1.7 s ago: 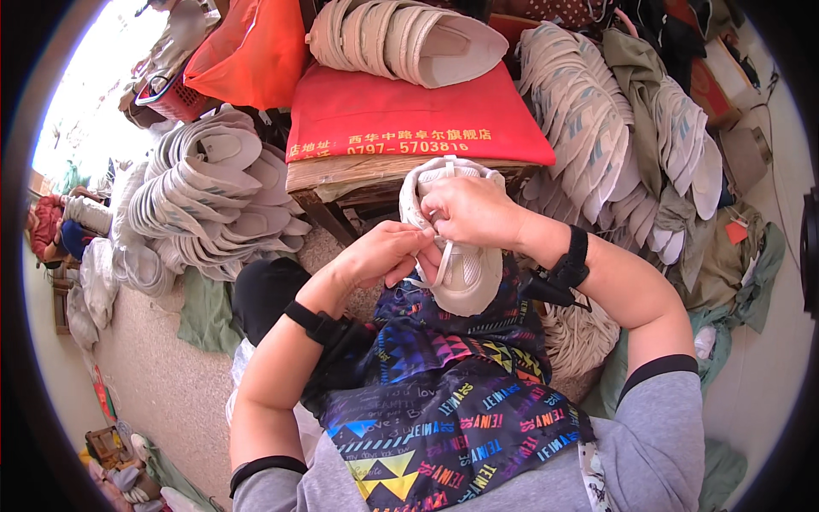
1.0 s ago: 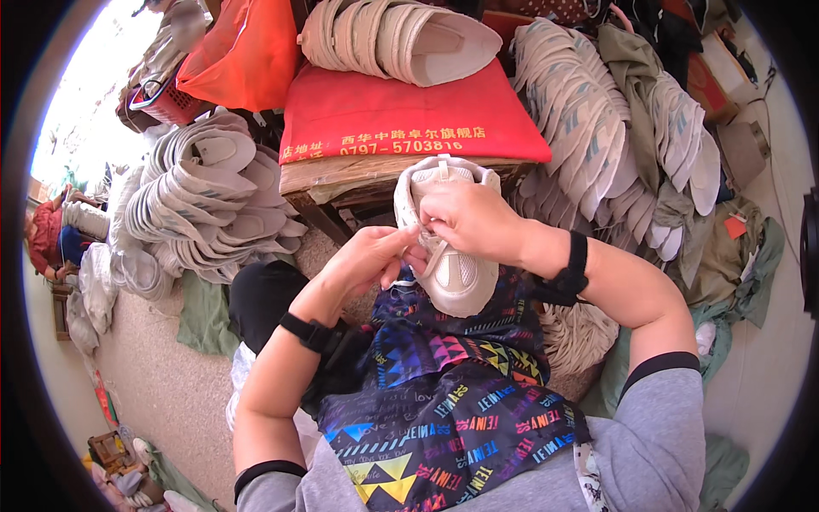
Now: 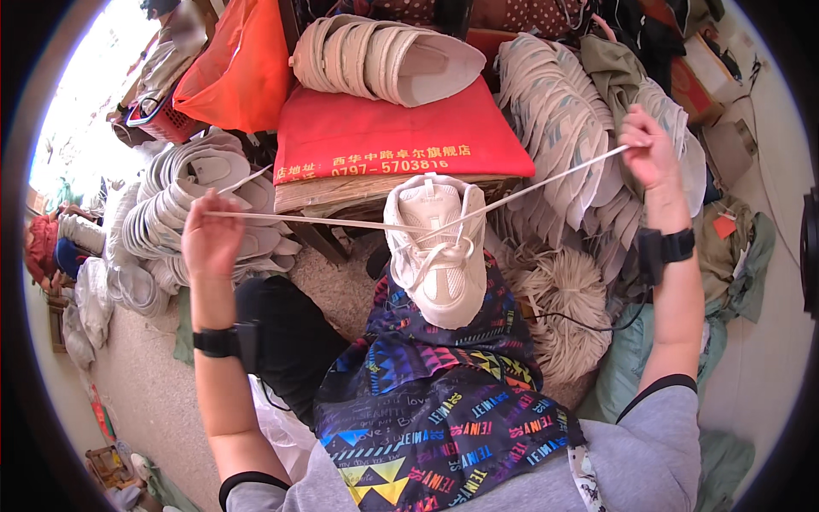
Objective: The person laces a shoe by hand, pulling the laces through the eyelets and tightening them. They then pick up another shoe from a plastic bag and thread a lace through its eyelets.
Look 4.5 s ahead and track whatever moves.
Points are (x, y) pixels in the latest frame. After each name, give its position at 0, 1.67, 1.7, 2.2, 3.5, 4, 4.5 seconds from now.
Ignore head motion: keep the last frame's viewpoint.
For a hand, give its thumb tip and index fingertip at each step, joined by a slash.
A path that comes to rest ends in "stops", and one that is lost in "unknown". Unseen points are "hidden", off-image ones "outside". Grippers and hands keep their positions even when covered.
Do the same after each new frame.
left hand: (197, 200)/(206, 193) (182, 229)/(187, 228) (174, 230)/(179, 231) (154, 227)/(163, 211) (391, 246)/(400, 254) (402, 256)/(408, 264) (394, 250)/(396, 258)
right hand: (637, 109)/(638, 108) (468, 266)/(459, 275) (471, 255)/(460, 264) (634, 154)/(626, 141) (467, 233)/(466, 220) (475, 235)/(466, 222) (456, 228)/(463, 221)

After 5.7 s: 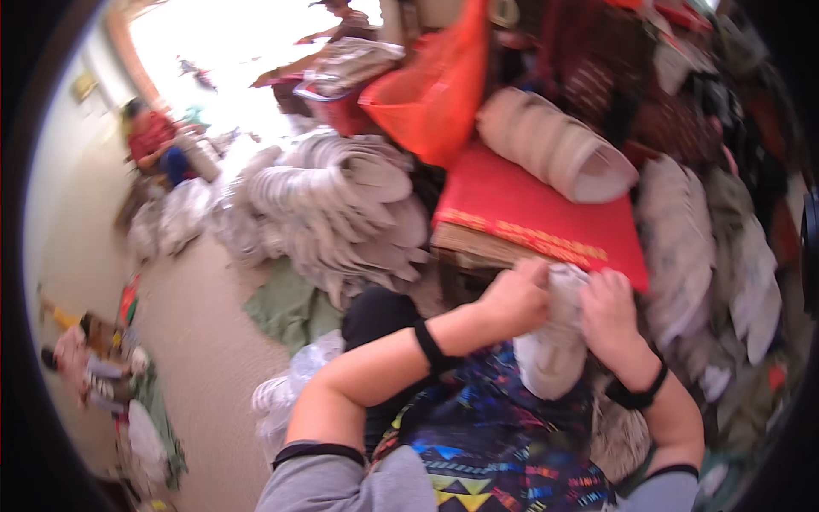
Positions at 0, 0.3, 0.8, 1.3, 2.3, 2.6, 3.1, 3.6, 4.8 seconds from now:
beige shoelace: (558, 320) (551, 317) (549, 323) (539, 322) (559, 324) stops
left hand: (544, 314)/(538, 306) (547, 305)/(542, 304) (527, 287)/(533, 294) (509, 308)/(510, 304) (546, 307)/(546, 304) (550, 309)/(548, 303) (552, 311)/(550, 306) (546, 306)/(546, 301) (543, 328)/(540, 318)
right hand: (585, 305)/(586, 300) (570, 308)/(569, 301) (569, 311)/(570, 304) (558, 306)/(559, 292) (578, 319)/(581, 312) (575, 317)/(580, 309) (573, 316)/(580, 308) (572, 316)/(579, 309) (573, 312)/(584, 298)

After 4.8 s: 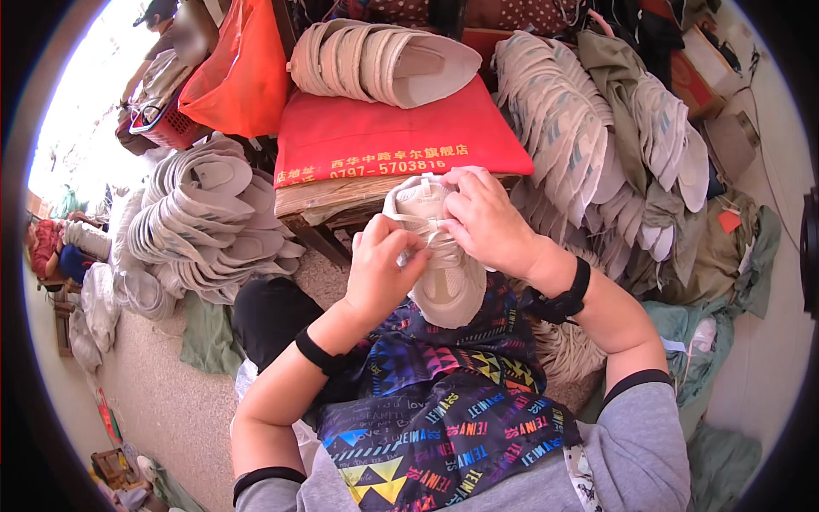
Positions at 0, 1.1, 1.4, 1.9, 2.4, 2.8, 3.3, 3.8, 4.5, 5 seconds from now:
left hand: (423, 254)/(414, 245) (405, 232)/(401, 215) (389, 222)/(386, 218) (290, 238)/(286, 237) (359, 233)/(361, 226) (412, 239)/(410, 230) (412, 242)/(406, 241) (406, 241)/(394, 225) (415, 259)/(407, 258) (408, 261)/(404, 258)
right hand: (448, 225)/(454, 206) (485, 213)/(482, 202) (458, 240)/(456, 224) (480, 243)/(485, 230) (455, 224)/(455, 213) (454, 230)/(455, 215) (442, 236)/(444, 222) (466, 207)/(471, 217) (452, 231)/(451, 231) (465, 235)/(455, 226)

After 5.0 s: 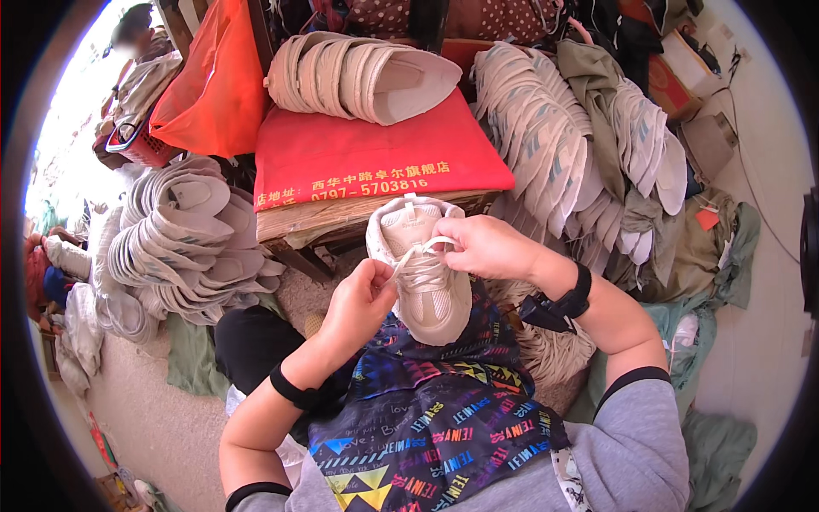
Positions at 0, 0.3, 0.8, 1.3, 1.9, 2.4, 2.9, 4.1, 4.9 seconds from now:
left hand: (394, 281)/(390, 277) (395, 279)/(387, 285) (393, 253)/(393, 250) (351, 249)/(363, 259) (176, 265)/(180, 250) (249, 249)/(250, 231) (374, 253)/(380, 258) (387, 249)/(382, 231) (394, 183)/(396, 188)
right hand: (450, 254)/(440, 244) (441, 244)/(438, 246) (433, 247)/(441, 246) (452, 245)/(448, 245) (560, 204)/(553, 205) (575, 215)/(572, 206) (454, 243)/(455, 249) (450, 246)/(455, 235) (405, 242)/(402, 249)

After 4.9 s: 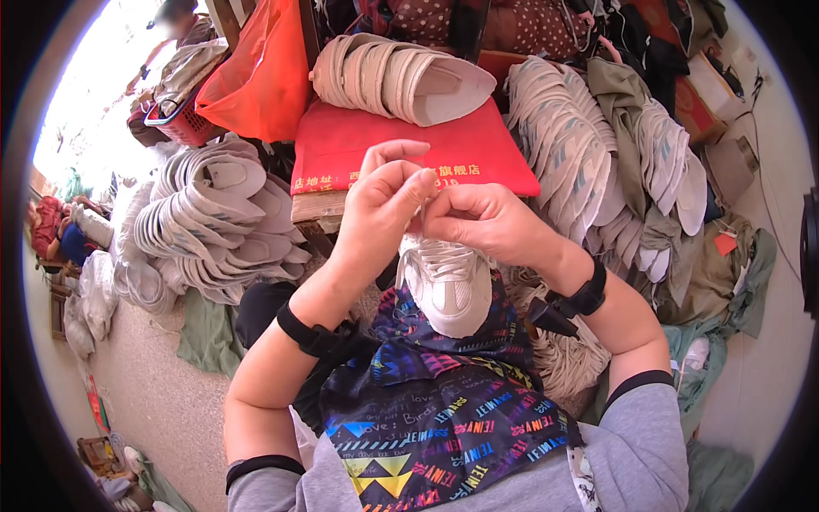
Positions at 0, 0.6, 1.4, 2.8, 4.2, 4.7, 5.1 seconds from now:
left hand: (429, 174)/(429, 180) (340, 192)/(350, 201) (381, 224)/(392, 230) (415, 246)/(413, 236) (376, 230)/(379, 224) (394, 243)/(386, 243) (402, 232)/(395, 232)
right hand: (435, 228)/(431, 235) (526, 159)/(518, 150) (487, 227)/(484, 226) (475, 241)/(473, 227) (486, 224)/(491, 228) (476, 226)/(478, 224) (474, 227)/(476, 225)

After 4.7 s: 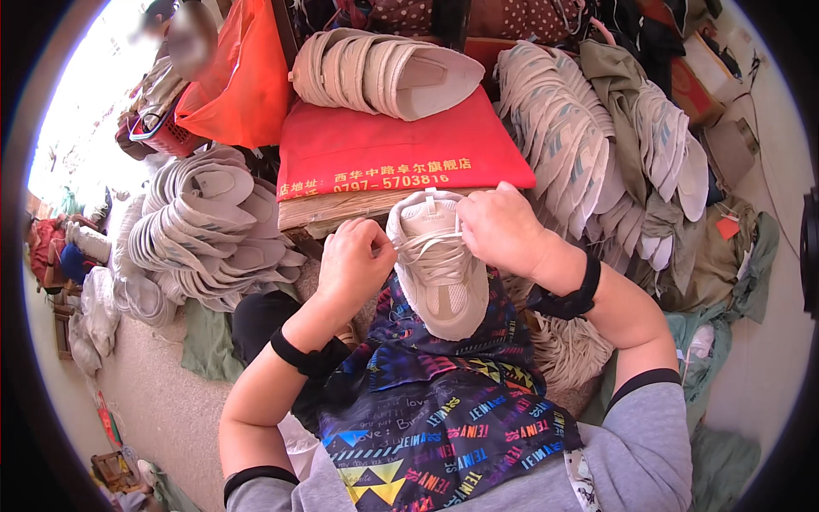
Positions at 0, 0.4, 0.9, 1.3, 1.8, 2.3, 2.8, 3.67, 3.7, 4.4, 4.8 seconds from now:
beige sneaker upper: (439, 264) (441, 259) (415, 253) (399, 252) (435, 263) (447, 280) (484, 95) (464, 76) (462, 75) (462, 91) (462, 91)
beige shoelace: (435, 253) (437, 249) (407, 232) (383, 226) (428, 242) (446, 274) hidden hidden hidden hidden hidden
beige sneaker upper: hidden hidden hidden hidden hidden hidden hidden (275, 372) (275, 372) (275, 376) (202, 371)
translucent white plastic bag: (298, 445) (298, 445) (298, 445) (298, 445) (298, 445) (298, 445) (298, 445) (293, 426) (295, 429) (284, 434) (257, 432)
left hand: (384, 245)/(377, 245) (392, 233)/(384, 234) (355, 215)/(362, 201) (364, 214)/(358, 215) (378, 247)/(378, 232) (411, 297)/(387, 240) (246, 308)/(246, 294) (281, 414)/(281, 413) (285, 414)/(284, 413) (297, 366)/(290, 371) (230, 365)/(220, 374)
right hand: (469, 224)/(472, 221) (467, 224)/(469, 222) (426, 223)/(412, 197) (381, 196)/(396, 186) (449, 182)/(452, 186) (492, 211)/(455, 230) (471, 135)/(467, 114) (474, 101)/(473, 87) (480, 100)/(478, 87) (465, 168)/(458, 161) (419, 197)/(412, 193)

